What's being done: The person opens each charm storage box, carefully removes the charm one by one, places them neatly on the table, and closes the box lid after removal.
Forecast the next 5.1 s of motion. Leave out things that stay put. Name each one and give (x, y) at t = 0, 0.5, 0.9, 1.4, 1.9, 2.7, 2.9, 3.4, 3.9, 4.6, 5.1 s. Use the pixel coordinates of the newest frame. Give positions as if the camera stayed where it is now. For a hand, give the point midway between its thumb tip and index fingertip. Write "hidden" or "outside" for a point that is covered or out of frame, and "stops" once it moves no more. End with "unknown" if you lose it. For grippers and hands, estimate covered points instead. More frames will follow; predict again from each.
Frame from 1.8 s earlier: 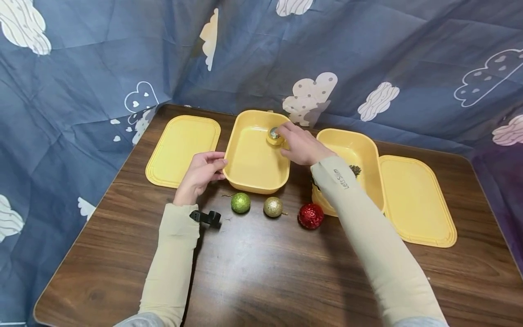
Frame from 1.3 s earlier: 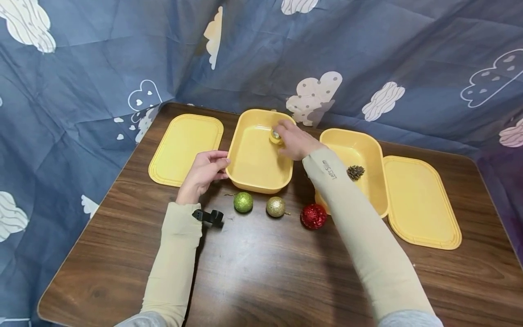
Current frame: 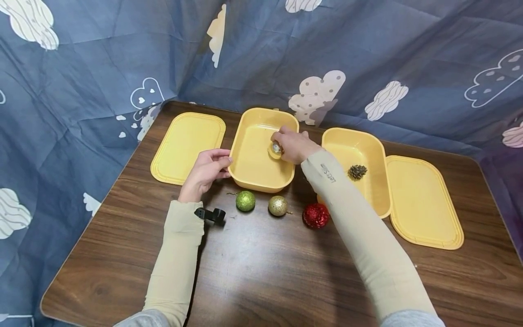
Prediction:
shiny gold ball ornament: (276, 149) (277, 153) (281, 154) (285, 148) (288, 151) (306, 162) (318, 163) (339, 173) (350, 184) (361, 203) (369, 217)
right hand: (285, 150) (286, 155) (289, 156) (290, 151) (294, 154) (314, 165) (326, 168) (348, 177) (361, 190) (371, 209) (379, 221)

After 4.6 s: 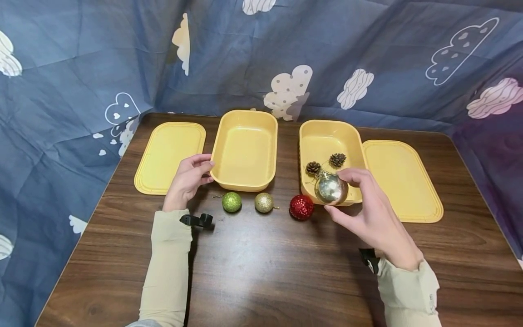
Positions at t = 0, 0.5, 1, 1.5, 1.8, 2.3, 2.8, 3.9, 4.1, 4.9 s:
shiny gold ball ornament: (331, 189) (341, 201) (350, 218) (347, 223) (346, 224) (345, 222) stops
right hand: (343, 194) (353, 205) (361, 221) (357, 225) (356, 225) (356, 224) (357, 221) stops

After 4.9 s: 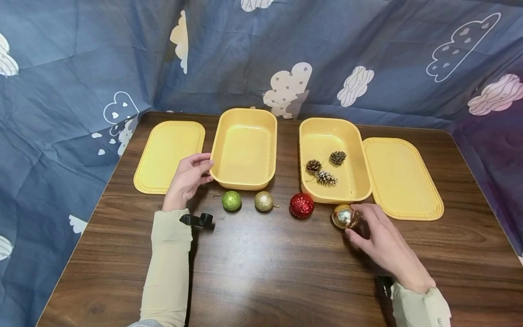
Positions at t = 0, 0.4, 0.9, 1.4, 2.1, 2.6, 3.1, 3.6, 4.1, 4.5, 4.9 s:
shiny gold ball ornament: (345, 216) (334, 217) stops
left hand: (222, 159) (222, 159) (222, 159) (222, 160) (212, 151) (284, 138) (327, 163) (326, 172) (324, 171) stops
right hand: (360, 218) (364, 215) (381, 197) (379, 180) stops

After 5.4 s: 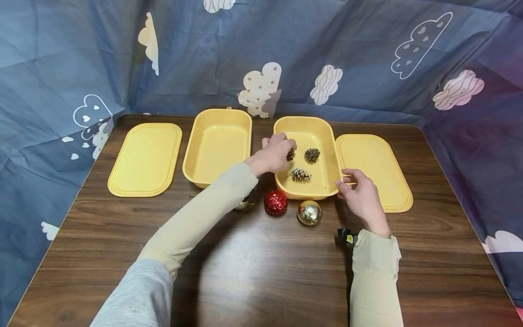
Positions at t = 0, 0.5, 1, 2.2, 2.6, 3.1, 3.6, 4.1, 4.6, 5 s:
round brown pine cone: (289, 153) (290, 146) (287, 147) (248, 168) (236, 179) (223, 203) (223, 214) (223, 222) stops
left hand: (302, 157) (303, 149) (301, 148) (266, 168) (251, 180) (239, 204) (234, 216) (233, 224) stops

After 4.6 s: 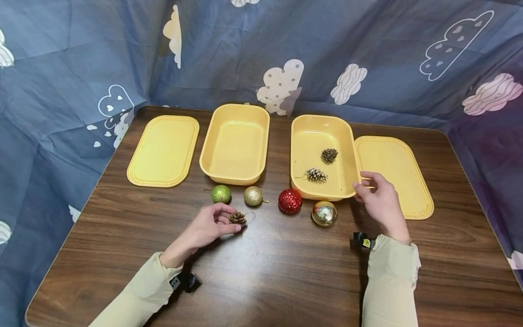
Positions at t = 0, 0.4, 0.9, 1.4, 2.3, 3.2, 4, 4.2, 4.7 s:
left hand: (246, 222) (246, 223) (246, 224) (246, 224) (245, 223) (263, 207) (316, 178) (328, 174) (329, 169)

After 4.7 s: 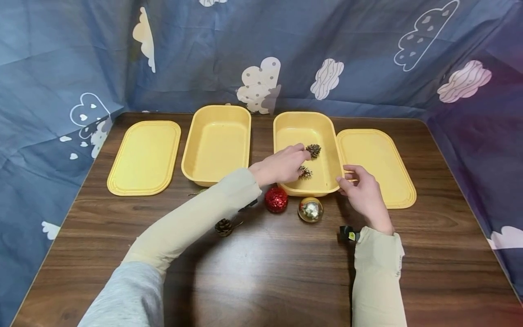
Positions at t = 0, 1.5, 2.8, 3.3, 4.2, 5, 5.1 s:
white-tipped pine cone: (303, 173) (301, 171) (303, 152) (302, 148) (295, 146) (288, 153) (285, 154)
left hand: (312, 166) (307, 167) (312, 156) (311, 152) (304, 148) (297, 154) (295, 155)

